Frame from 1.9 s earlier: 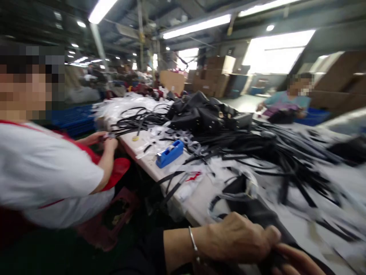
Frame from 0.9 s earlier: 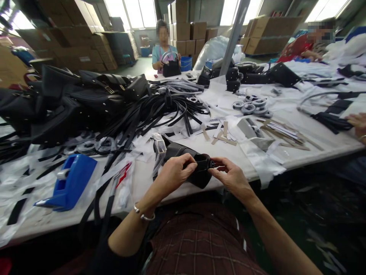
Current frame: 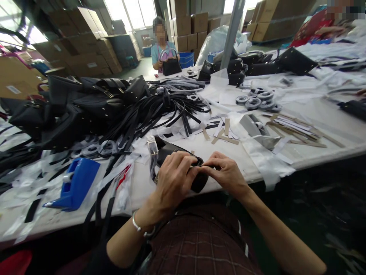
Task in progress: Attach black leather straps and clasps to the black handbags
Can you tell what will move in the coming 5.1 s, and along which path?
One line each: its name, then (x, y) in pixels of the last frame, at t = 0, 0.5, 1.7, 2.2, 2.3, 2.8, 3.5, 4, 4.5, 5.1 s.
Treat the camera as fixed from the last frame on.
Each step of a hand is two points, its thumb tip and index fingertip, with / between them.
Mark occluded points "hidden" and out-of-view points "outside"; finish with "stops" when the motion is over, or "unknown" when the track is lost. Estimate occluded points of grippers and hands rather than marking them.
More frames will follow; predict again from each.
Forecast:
black leather handbag: (182, 163) (176, 163) (203, 164) (194, 162) (193, 162) (187, 163) (188, 161) (190, 162) (190, 163) (189, 165)
plastic-wrapped handbag shoulder strap: (153, 157) (171, 183) hidden hidden hidden (206, 131) (227, 135) (229, 137) (230, 138) (227, 136)
left hand: (198, 168)/(197, 166) (210, 184)/(201, 170) (185, 177)/(185, 178) (177, 172)/(178, 166) (179, 173)/(175, 163) (179, 170)/(172, 166) (179, 170)/(176, 167) (184, 172)/(181, 170) (185, 174)/(182, 171) (187, 175)/(182, 171)
right hand: (200, 167)/(200, 168) (222, 147)/(226, 149) unknown

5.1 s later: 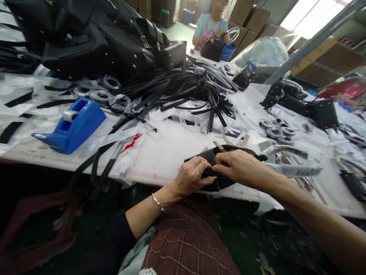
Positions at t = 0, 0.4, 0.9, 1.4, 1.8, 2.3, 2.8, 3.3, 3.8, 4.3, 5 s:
black leather handbag: (222, 168) (222, 168) (222, 168) (218, 169) (217, 169) (216, 169) (217, 169) (225, 170) (225, 168) (224, 167) (231, 174)
plastic-wrapped handbag shoulder strap: (312, 168) (313, 168) (310, 168) (303, 159) (301, 155) (297, 156) (300, 159) (312, 177) (305, 175) (303, 174) (302, 157)
left hand: (216, 176)/(211, 170) (215, 174)/(210, 169) (207, 173)/(203, 172) (190, 174)/(184, 177) (178, 177)/(172, 180) (173, 180)/(167, 183) (194, 173)/(194, 170) (212, 173)/(213, 173) (210, 173)/(211, 173) (209, 173)/(209, 170) (224, 168)/(228, 159)
right hand: (216, 164)/(226, 171) (210, 165)/(220, 173) (208, 180)/(205, 168) (207, 174)/(203, 167) (208, 173)/(205, 167) (209, 174)/(205, 167) (210, 175)/(206, 168) (219, 176)/(219, 164) (218, 173)/(218, 167) (217, 174)/(218, 170) (233, 175)/(234, 162)

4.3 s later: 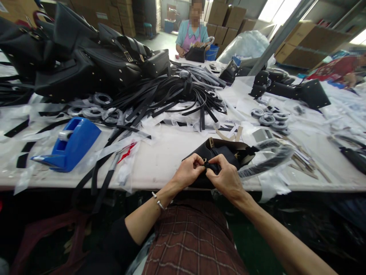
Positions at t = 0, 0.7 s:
plastic-wrapped handbag shoulder strap: (286, 154) (279, 138)
left hand: (203, 169)/(203, 166) (213, 161)/(217, 152)
right hand: (210, 169)/(211, 165) (222, 166)/(220, 154)

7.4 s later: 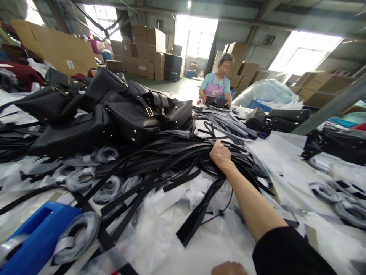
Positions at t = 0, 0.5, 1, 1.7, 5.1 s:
tied bundle of black straps: (200, 153) (209, 179) (210, 187) (211, 199) (215, 162)
right hand: (216, 150)/(216, 146) (217, 203)/(214, 196) unknown

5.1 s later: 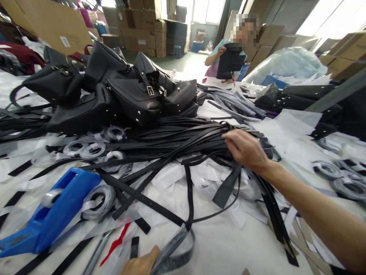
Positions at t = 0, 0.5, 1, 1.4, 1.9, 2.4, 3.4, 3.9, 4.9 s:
tied bundle of black straps: (214, 137) (216, 121) (207, 128) stops
black straps in clear sleeves: hidden hidden (173, 241) (172, 271) (200, 216) (197, 206) (205, 222) (205, 241) (199, 241)
single black strap in clear sleeve: hidden hidden (244, 153) (244, 153) (244, 153) (245, 157) (243, 149) outside (219, 243)
right hand: (227, 142)/(221, 138) (219, 123)/(220, 116) (194, 179)/(188, 166) (188, 265)/(167, 250) (264, 217)/(249, 201) (254, 165)/(252, 164) (249, 152)/(249, 155) outside (244, 233)/(237, 217)

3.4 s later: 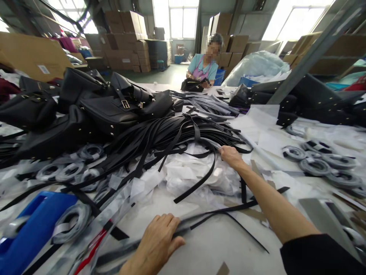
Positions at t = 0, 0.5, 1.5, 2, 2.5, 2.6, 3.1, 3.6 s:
black straps in clear sleeves: (183, 225) (173, 242) (173, 244) (178, 239) (188, 221) (187, 217) (193, 217) (184, 234)
single black strap in clear sleeve: (217, 147) (338, 112) (190, 242) (188, 241) (197, 222) (197, 218) (201, 219) (195, 234)
left hand: (178, 238)/(179, 225) (161, 256)/(163, 237) outside/(140, 262) (142, 270)/(149, 246) (136, 262)/(138, 242) (135, 247)/(139, 237) (155, 261)/(157, 234) outside
right hand: (221, 148)/(223, 152) outside/(350, 156) (215, 227)/(209, 213) (219, 221)/(214, 222) (243, 204)/(235, 199) (241, 203)/(233, 197) (245, 209)/(232, 195) (188, 255)/(181, 238)

